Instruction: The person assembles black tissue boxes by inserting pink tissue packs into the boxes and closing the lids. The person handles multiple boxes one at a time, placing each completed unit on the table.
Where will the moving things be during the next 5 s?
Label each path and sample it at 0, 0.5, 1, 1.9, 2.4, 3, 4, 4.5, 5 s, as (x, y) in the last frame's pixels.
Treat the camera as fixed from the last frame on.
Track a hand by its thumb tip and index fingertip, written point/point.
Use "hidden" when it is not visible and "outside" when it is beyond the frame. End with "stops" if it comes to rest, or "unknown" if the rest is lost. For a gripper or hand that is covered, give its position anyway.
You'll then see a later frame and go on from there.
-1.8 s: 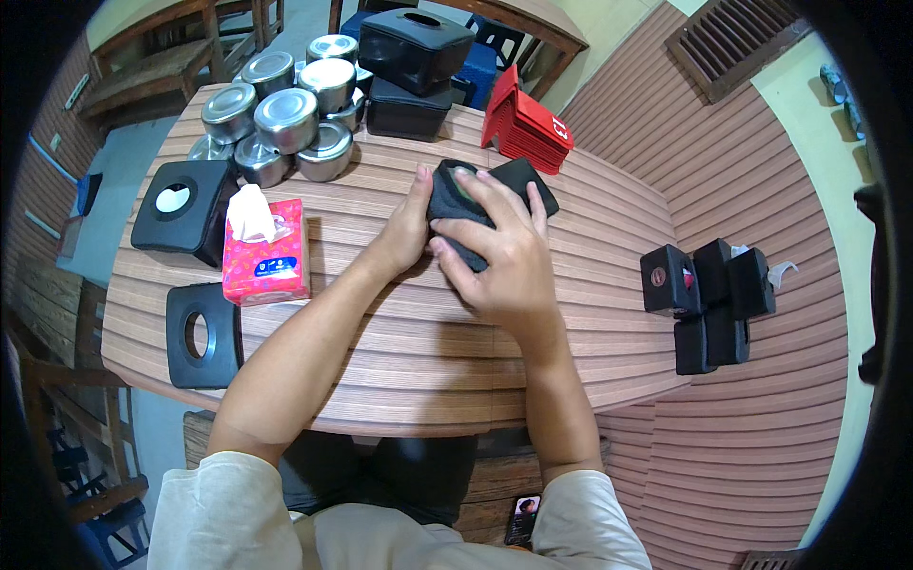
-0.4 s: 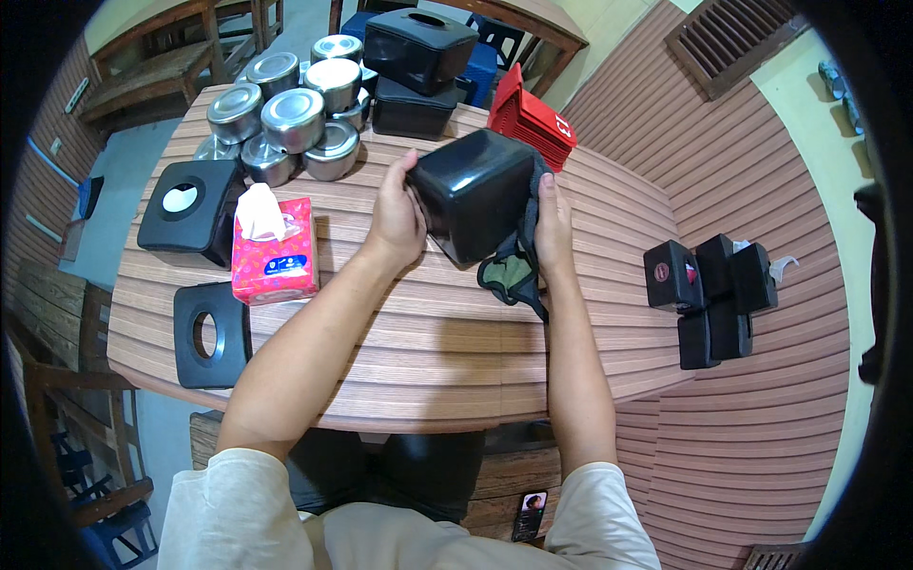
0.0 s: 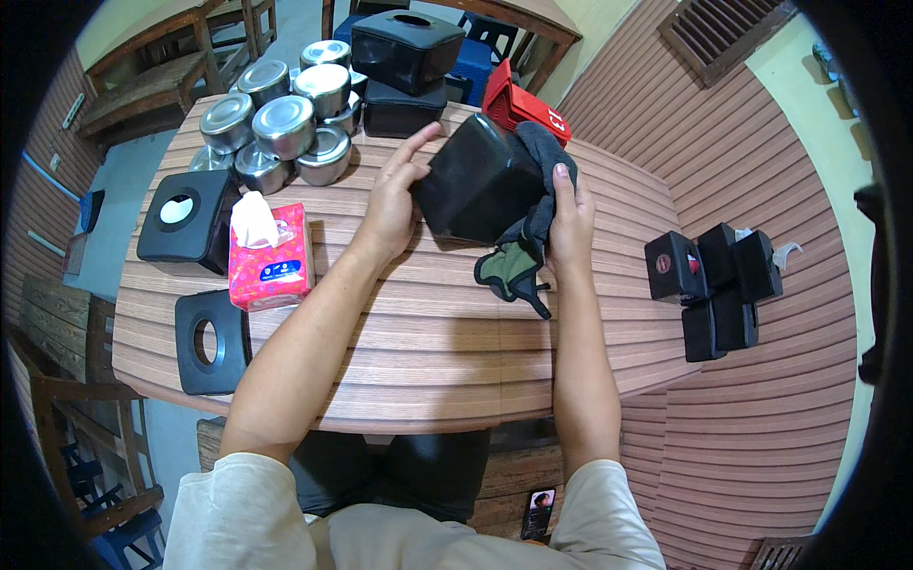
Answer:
black tissue box base: (476, 181) (485, 210) (482, 218) (518, 192) (471, 224) (495, 212) (484, 210) (475, 223) (508, 193)
dark gray and green cloth: (525, 235) (518, 234) (519, 244) (471, 194) (499, 208) (526, 251) (522, 261) (512, 249) (460, 204)
left hand: (417, 162)/(446, 140) (449, 169)/(478, 207) (452, 169)/(482, 198) (448, 195)/(478, 196) (455, 172)/(481, 193) (457, 177)/(481, 204) (443, 182)/(477, 166) (445, 194)/(468, 195) (415, 154)/(474, 181)
right hand: (560, 164)/(542, 152) (514, 182)/(514, 163) (517, 179)/(509, 170) (446, 245)/(448, 241) (489, 197)/(482, 175) (564, 164)/(540, 154) (551, 170)/(528, 161) (502, 192)/(499, 175) (437, 241)/(435, 214)

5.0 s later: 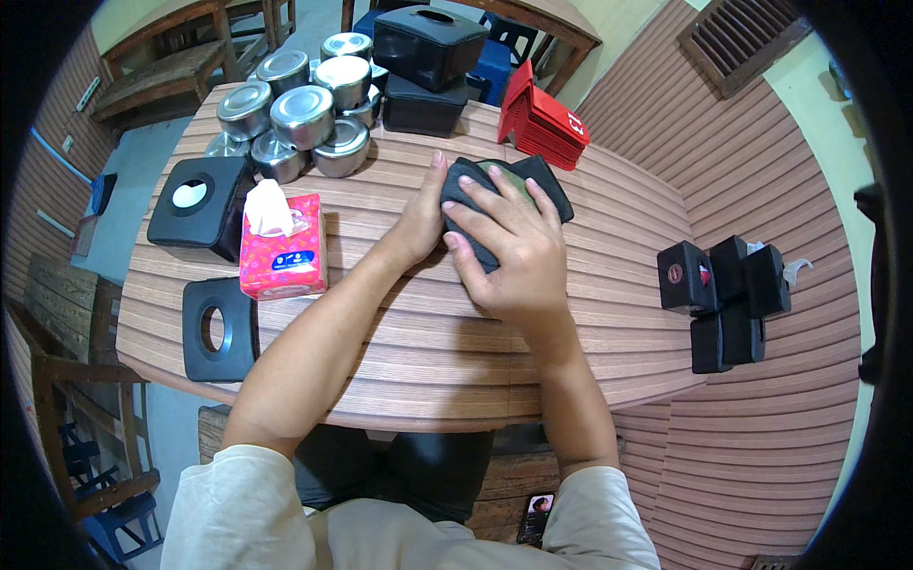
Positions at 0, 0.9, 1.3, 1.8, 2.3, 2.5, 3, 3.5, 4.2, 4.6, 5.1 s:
black tissue box base: (525, 194) (488, 225) (529, 201) (504, 220) (513, 216) (509, 211) (500, 203) (500, 215) (495, 214) (480, 226) (493, 207)
dark gray and green cloth: (478, 202) (522, 213) (480, 205) (537, 265) (538, 262) (535, 264) (539, 263) (536, 255) (534, 252) (509, 212) (540, 243)
left hand: (434, 151)/(492, 181) (457, 173)/(469, 190) (479, 202)/(483, 185) (464, 176)/(476, 189) (468, 171)/(489, 194) (450, 162)/(486, 193) (429, 146)/(490, 165) (467, 183)/(485, 198) (470, 161)/(495, 190) (472, 173)/(501, 193) (446, 151)/(481, 163)
right hand: (453, 239)/(452, 211) (508, 200)/(505, 175) (455, 237)/(447, 212) (537, 177)/(532, 163) (587, 174)/(554, 162) (576, 173)/(540, 161) (576, 169)/(537, 162) (542, 188)/(539, 164) (543, 180)/(544, 162) (494, 210)/(494, 185) (550, 177)/(551, 151)

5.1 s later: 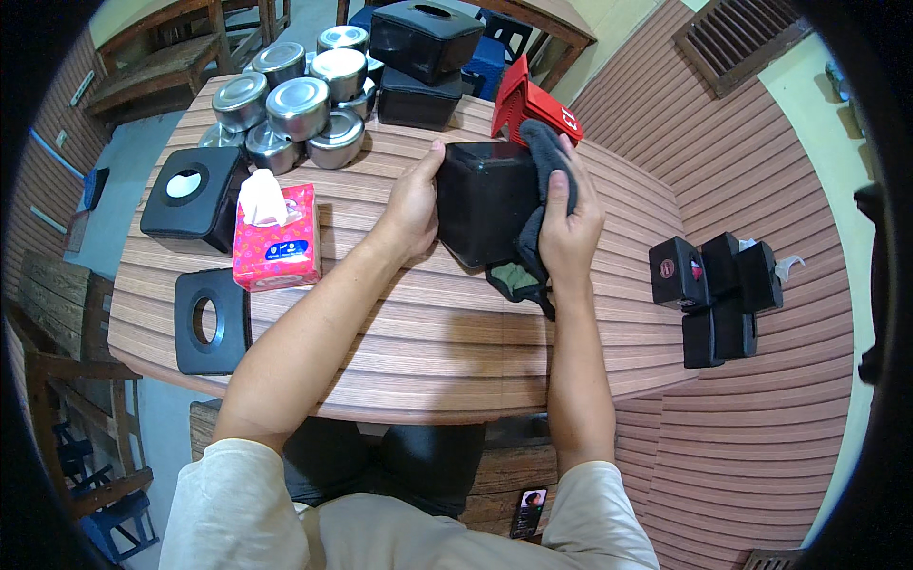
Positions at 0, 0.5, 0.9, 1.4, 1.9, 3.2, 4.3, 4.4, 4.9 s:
black tissue box base: (486, 199) (472, 195) (490, 188) (486, 194) (492, 195) (498, 188) (492, 185) (491, 188) (503, 188)
dark gray and green cloth: (534, 235) (519, 243) (524, 247) (519, 244) (521, 249) (531, 255) (516, 253) (521, 255) (502, 231)
left hand: (440, 144)/(475, 156) (428, 142)/(435, 136) (497, 245)/(463, 128) (487, 250)/(470, 137) (490, 253)/(479, 149) (498, 242)/(463, 134) (498, 244)/(465, 142) (501, 247)/(471, 146) (496, 245)/(485, 156)
right hand: (544, 170)/(545, 145) (510, 184)/(511, 155) (521, 181)/(524, 161) (503, 204)/(500, 184) (500, 219)/(506, 210) (540, 183)/(545, 174) (499, 199)/(501, 184) (517, 188)/(519, 172) (483, 206)/(476, 179)

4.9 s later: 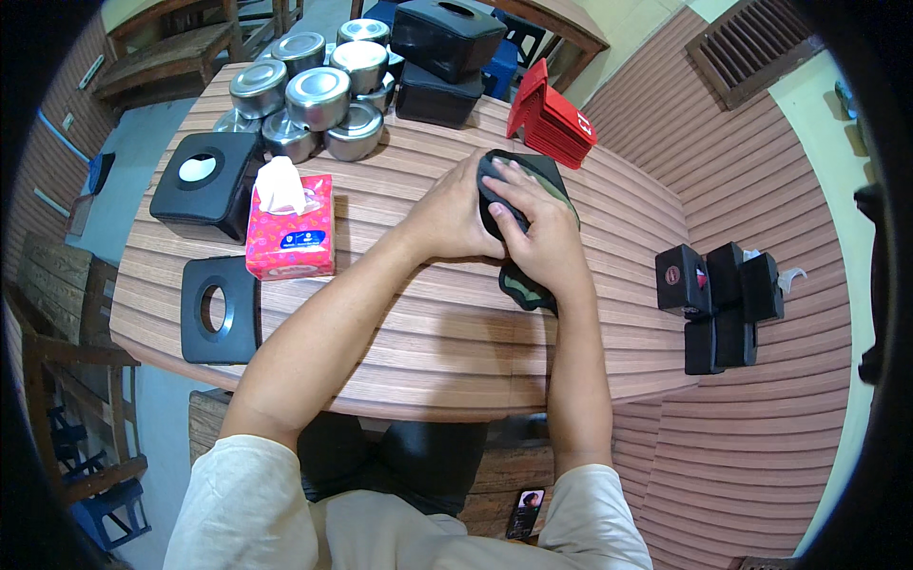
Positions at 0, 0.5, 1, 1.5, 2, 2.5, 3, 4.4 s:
black tissue box base: (519, 188) (512, 195) (520, 193) (507, 195) (514, 196) (517, 187) (516, 193) (498, 152)
dark gray and green cloth: (516, 231) (532, 264) (524, 247) (529, 258) (541, 262) (550, 238) (553, 237) (502, 185)
left hand: (510, 245)/(502, 156) (515, 254)/(492, 149) (513, 252)/(499, 151) (514, 250)/(493, 148) (513, 252)/(491, 148) (512, 240)/(482, 139) (499, 200)/(475, 140) (450, 147)/(450, 130)
right hand: (499, 205)/(493, 178) (536, 177)/(544, 159) (507, 194)/(496, 166) (514, 183)/(513, 154) (539, 177)/(529, 156) (579, 174)/(556, 155) (589, 172)/(557, 147) (474, 210)/(459, 184)

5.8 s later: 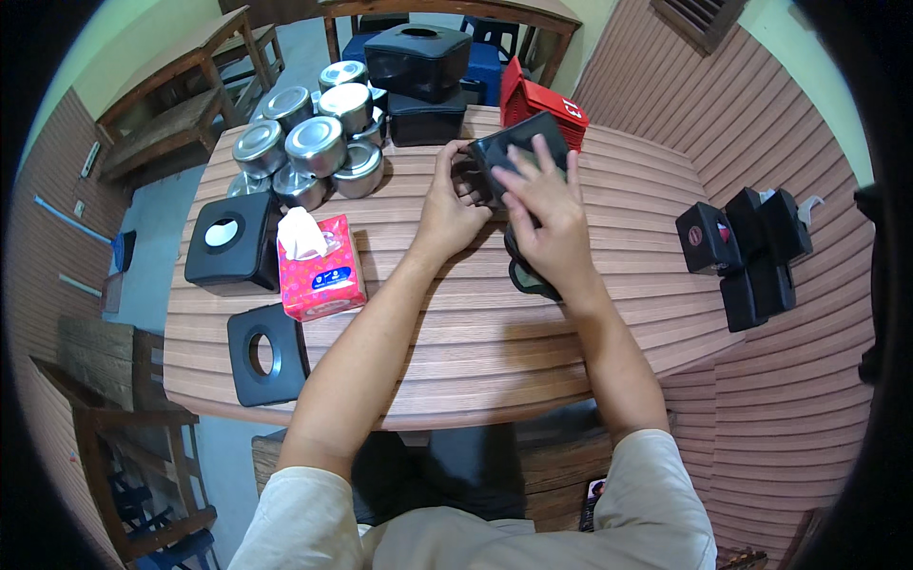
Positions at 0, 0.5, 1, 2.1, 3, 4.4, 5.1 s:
black tissue box base: (514, 160) (532, 170) (518, 160) (503, 150) (494, 203) (459, 233) (489, 272)
dark gray and green cloth: (519, 221) (523, 223) (537, 237) (523, 231) (534, 260) (540, 211) (540, 211)
pink tissue pack: (320, 266) (320, 266) (320, 266) (320, 266) (320, 266) (322, 259) (418, 200)
left hand: (494, 208)/(468, 143) (506, 206)/(484, 149) (496, 204)/(473, 143) (448, 142)/(446, 147) (450, 231)/(441, 248) (317, 291)/(299, 282) (377, 206)/(365, 187)
right hand: (509, 197)/(496, 172) (512, 196)/(499, 169) (538, 168)/(533, 141) (530, 169)/(533, 154) (503, 192)/(501, 190) (481, 207)/(477, 188) (462, 239)/(466, 192)

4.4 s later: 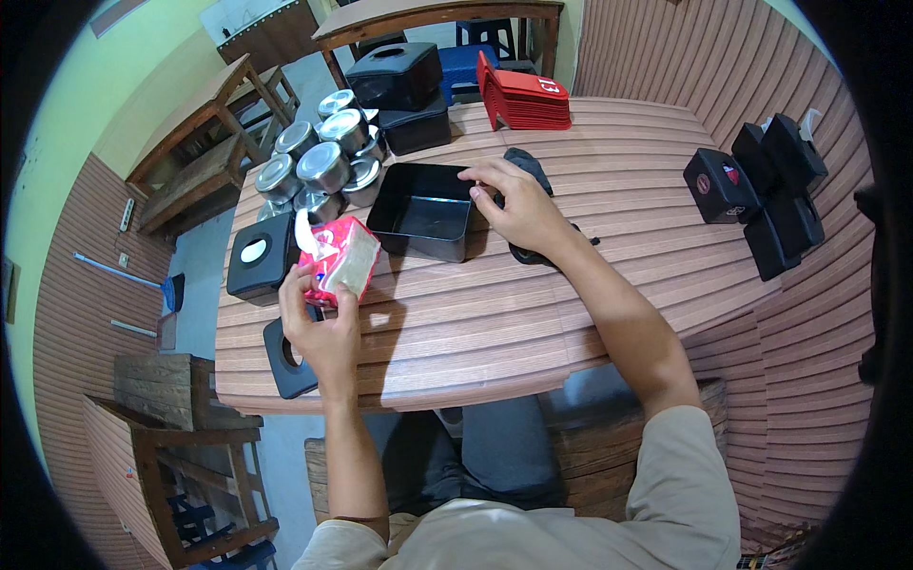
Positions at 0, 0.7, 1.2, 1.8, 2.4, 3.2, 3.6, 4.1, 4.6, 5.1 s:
black tissue box base: (424, 209) (411, 223) (411, 223) (411, 223) (411, 223) (411, 223) (411, 223) (406, 211) (408, 221) (407, 222)
pink tissue pack: (338, 259) (407, 196) (417, 210) (422, 206) (421, 206) (416, 206) (411, 215) (433, 198) stops
black lid with oval hole: (290, 356) (290, 356) (290, 356) (290, 356) (320, 331) (412, 326) (399, 224) (418, 199) stops
left hand: (338, 288)/(320, 282) (375, 207)/(362, 193) (379, 224)/(377, 212) (370, 238)/(371, 231) (363, 333)/(360, 312) (445, 374)/(412, 312) (426, 289)/(412, 217) (424, 256)/(426, 205) (431, 259)/(431, 202) (436, 264)/(417, 167)
right hand: (471, 192)/(466, 177) (452, 222)/(448, 180) (455, 230)/(453, 199) (459, 210)/(457, 195) (462, 209)/(455, 201) (456, 233)/(446, 214) (466, 276)/(443, 170) (461, 244)/(455, 181) (471, 251)/(463, 170) (472, 246)/(468, 165)

